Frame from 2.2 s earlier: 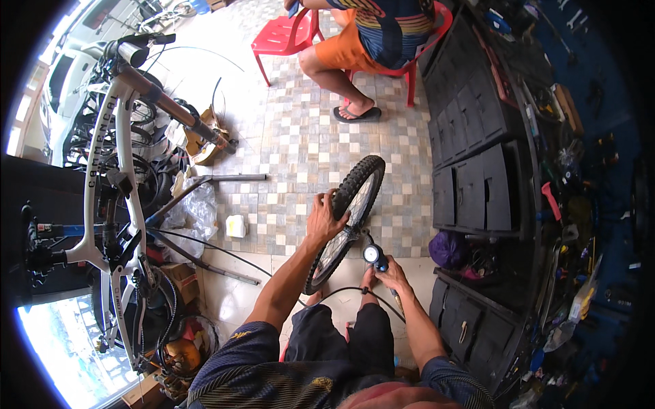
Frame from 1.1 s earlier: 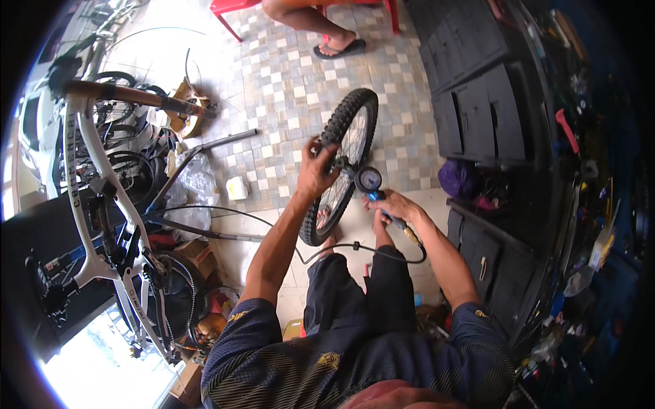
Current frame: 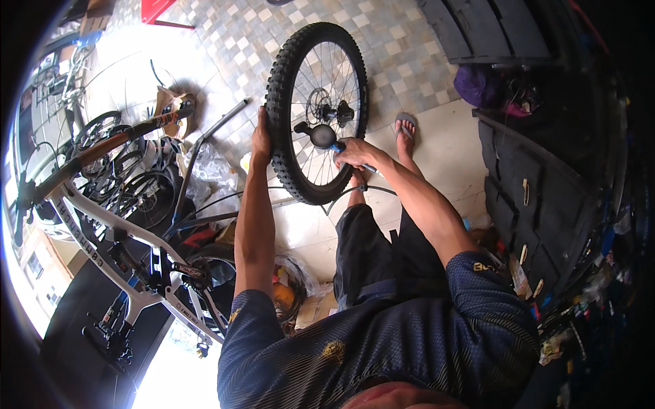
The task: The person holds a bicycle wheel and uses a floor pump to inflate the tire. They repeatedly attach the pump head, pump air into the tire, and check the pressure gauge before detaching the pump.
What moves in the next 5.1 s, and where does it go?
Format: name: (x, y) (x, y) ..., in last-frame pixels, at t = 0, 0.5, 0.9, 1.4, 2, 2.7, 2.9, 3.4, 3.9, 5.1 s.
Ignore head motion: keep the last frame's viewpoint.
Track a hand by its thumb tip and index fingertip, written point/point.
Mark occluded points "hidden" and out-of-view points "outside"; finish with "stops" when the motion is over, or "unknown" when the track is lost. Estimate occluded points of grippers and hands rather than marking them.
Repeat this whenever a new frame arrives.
bicycle wheel with knobby black tire: (317, 112) (314, 114) (307, 120) (312, 121) (316, 114) (313, 120) (312, 122) (299, 124) (293, 126) (299, 122)
tire inflator with pressure gauge and hose: (335, 145) (343, 141) (313, 137) (307, 141) (313, 135) (343, 158) (333, 168) (317, 163) (340, 154) (323, 165)
left hand: (256, 110)/(268, 113) (270, 123)/(260, 130) (256, 142)/(247, 147) (276, 139)/(261, 146) (282, 135)/(271, 144) (260, 144)/(283, 145) (254, 147)/(274, 146) (228, 140)/(234, 139) (222, 140)/(220, 150) (243, 135)/(230, 145)
right hand: (335, 162)/(338, 158) (338, 159)/(341, 158) (303, 155)/(301, 147) (289, 154)/(289, 150) (296, 146)/(296, 141) (348, 166)/(348, 151) (344, 187)/(346, 175) (325, 179)/(329, 176) (347, 169)/(352, 169) (327, 181)/(328, 178)

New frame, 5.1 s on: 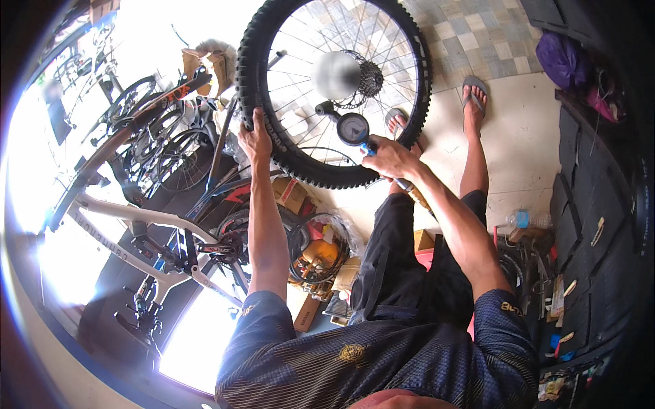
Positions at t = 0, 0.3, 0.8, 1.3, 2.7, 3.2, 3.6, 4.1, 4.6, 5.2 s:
bicycle wheel with knobby black tire: (335, 84) (336, 77) (336, 76) (337, 78) (341, 78) (342, 78) (343, 78) (343, 79) (346, 79) (348, 74)
tire inflator with pressure gauge and hose: (363, 143) (350, 141) (354, 136) (353, 139) (352, 140) (355, 141) (354, 142) (357, 143) (360, 142) (375, 132)
left hand: (257, 108)/(248, 116) (276, 99)/(263, 110) (285, 94)/(269, 110) (286, 95)/(270, 111) (293, 94)/(275, 111) (294, 95)/(275, 112) (295, 95)/(275, 113) (296, 97)/(276, 114) (301, 97)/(276, 113) (317, 102)/(289, 103)
right hand: (366, 165)/(370, 161) (350, 159)/(353, 153) (362, 160)/(363, 154) (362, 164)/(363, 157) (351, 160)/(368, 141) (358, 165)/(361, 152) (363, 158)/(361, 150) (369, 162)/(366, 155) (373, 166)/(374, 162) (384, 157)/(386, 154)

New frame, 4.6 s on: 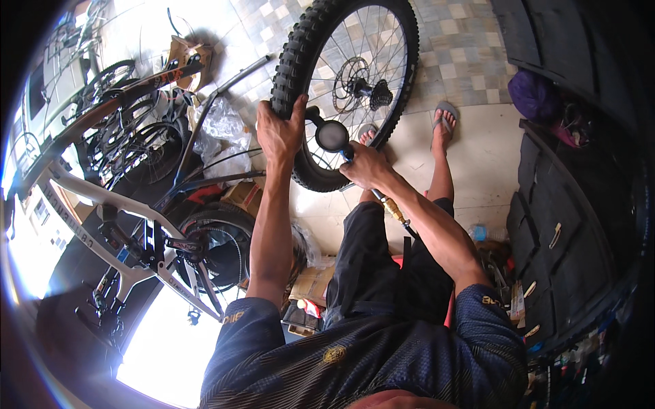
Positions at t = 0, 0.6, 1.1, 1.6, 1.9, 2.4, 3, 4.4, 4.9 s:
bicycle wheel with knobby black tire: (347, 89) (352, 85) (352, 88) (364, 86) (369, 86) (369, 95) (385, 99) (394, 92) (387, 88)
tire inflator with pressure gauge and hose: (343, 149) (359, 141) (371, 142) (399, 132) (411, 126) (428, 128) (447, 133) (446, 128) (439, 122)
left hand: (305, 98)/(275, 110) (321, 104)/(291, 102) (335, 102)/(303, 100) (339, 76)/(354, 84) (351, 71)/(360, 74) (374, 76)/(378, 82) (402, 82)/(396, 80) (401, 76)/(395, 74) (388, 64)/(386, 68)
right hand: (352, 172)/(354, 168) (365, 164)/(367, 162) (365, 162)/(369, 157) (402, 157)/(403, 155) (407, 145)/(409, 129) (421, 138)/(428, 124) (437, 140)/(445, 129) (438, 136)/(444, 126) (433, 133)/(440, 120)

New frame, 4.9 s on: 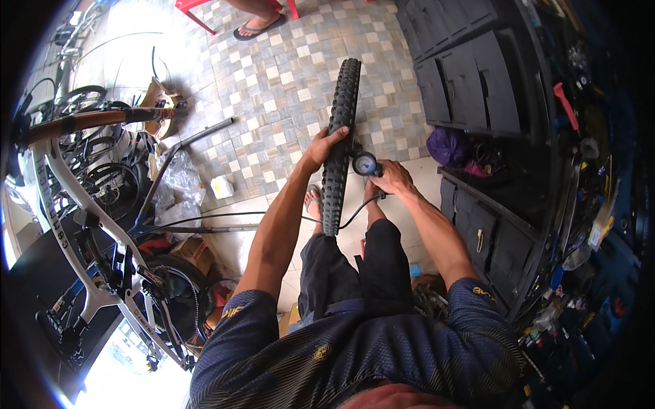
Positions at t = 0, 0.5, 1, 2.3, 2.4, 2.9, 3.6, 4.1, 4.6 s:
tire inflator with pressure gauge and hose: (374, 169) (373, 165) (367, 164) (362, 163) stops
left hand: (344, 129)/(338, 133) (342, 125)/(330, 129) (336, 126)/(319, 129) (332, 160)/(310, 152) stops

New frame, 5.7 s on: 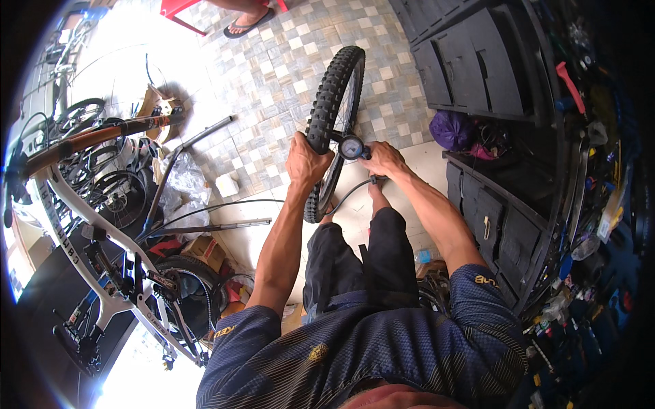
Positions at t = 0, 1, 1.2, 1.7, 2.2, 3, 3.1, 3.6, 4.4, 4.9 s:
bicycle wheel with knobby black tire: (335, 134) (335, 129) (334, 130) (337, 132) (346, 144) stops
tire inflator with pressure gauge and hose: (361, 151) (362, 147) (362, 148) (370, 150) (408, 163) (410, 162) (410, 161) (412, 159) stops
left hand: (329, 153)/(306, 144) (330, 149)/(307, 140) (329, 149)/(306, 141) (337, 152)/(316, 143) (375, 163)/(359, 150) (377, 165)/(360, 152) (377, 164)/(359, 152) (377, 164)/(361, 150) stops
right hand: (361, 158)/(367, 155) (360, 156)/(366, 150) (360, 156)/(366, 151) (368, 158)/(372, 152) (395, 166)/(396, 160) (397, 165)/(399, 160) (397, 165)/(399, 160) (399, 163)/(399, 158) stops

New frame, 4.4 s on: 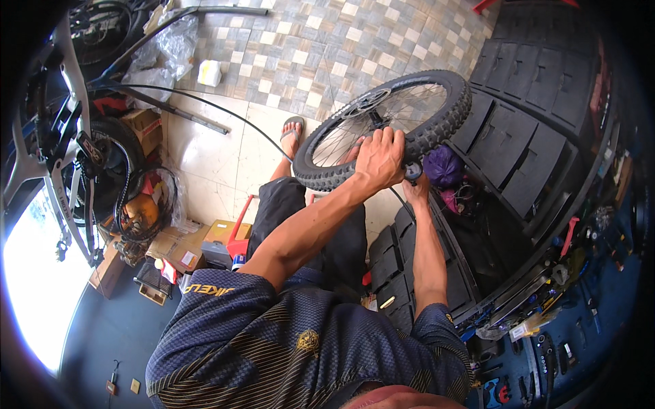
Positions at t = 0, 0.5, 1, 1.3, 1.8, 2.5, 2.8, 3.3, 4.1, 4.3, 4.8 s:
bicycle wheel with knobby black tire: (382, 130) (383, 129) (373, 140) (365, 150) (352, 151) (352, 141) (353, 139) (355, 141) stops
tire inflator with pressure gauge and hose: (413, 175) (415, 174) (479, 186) (464, 171) (450, 172) (459, 146) (461, 144) (465, 146) (466, 150) stops
left hand: (399, 164)/(396, 142) (400, 162)/(397, 141) (389, 194)/(387, 172) (372, 211)/(377, 188) (352, 207)/(358, 187) (358, 190)/(363, 166) (361, 188)/(365, 164) (366, 188)/(371, 166) (366, 192)/(373, 168) stops
right hand: (402, 171)/(404, 165) (401, 170)/(405, 164) (469, 166)/(461, 174) (448, 157)/(460, 163) (434, 162)/(452, 166) (440, 141)/(460, 146) (443, 138)/(460, 145) (448, 139)/(461, 148) (448, 143)/(465, 148) stops

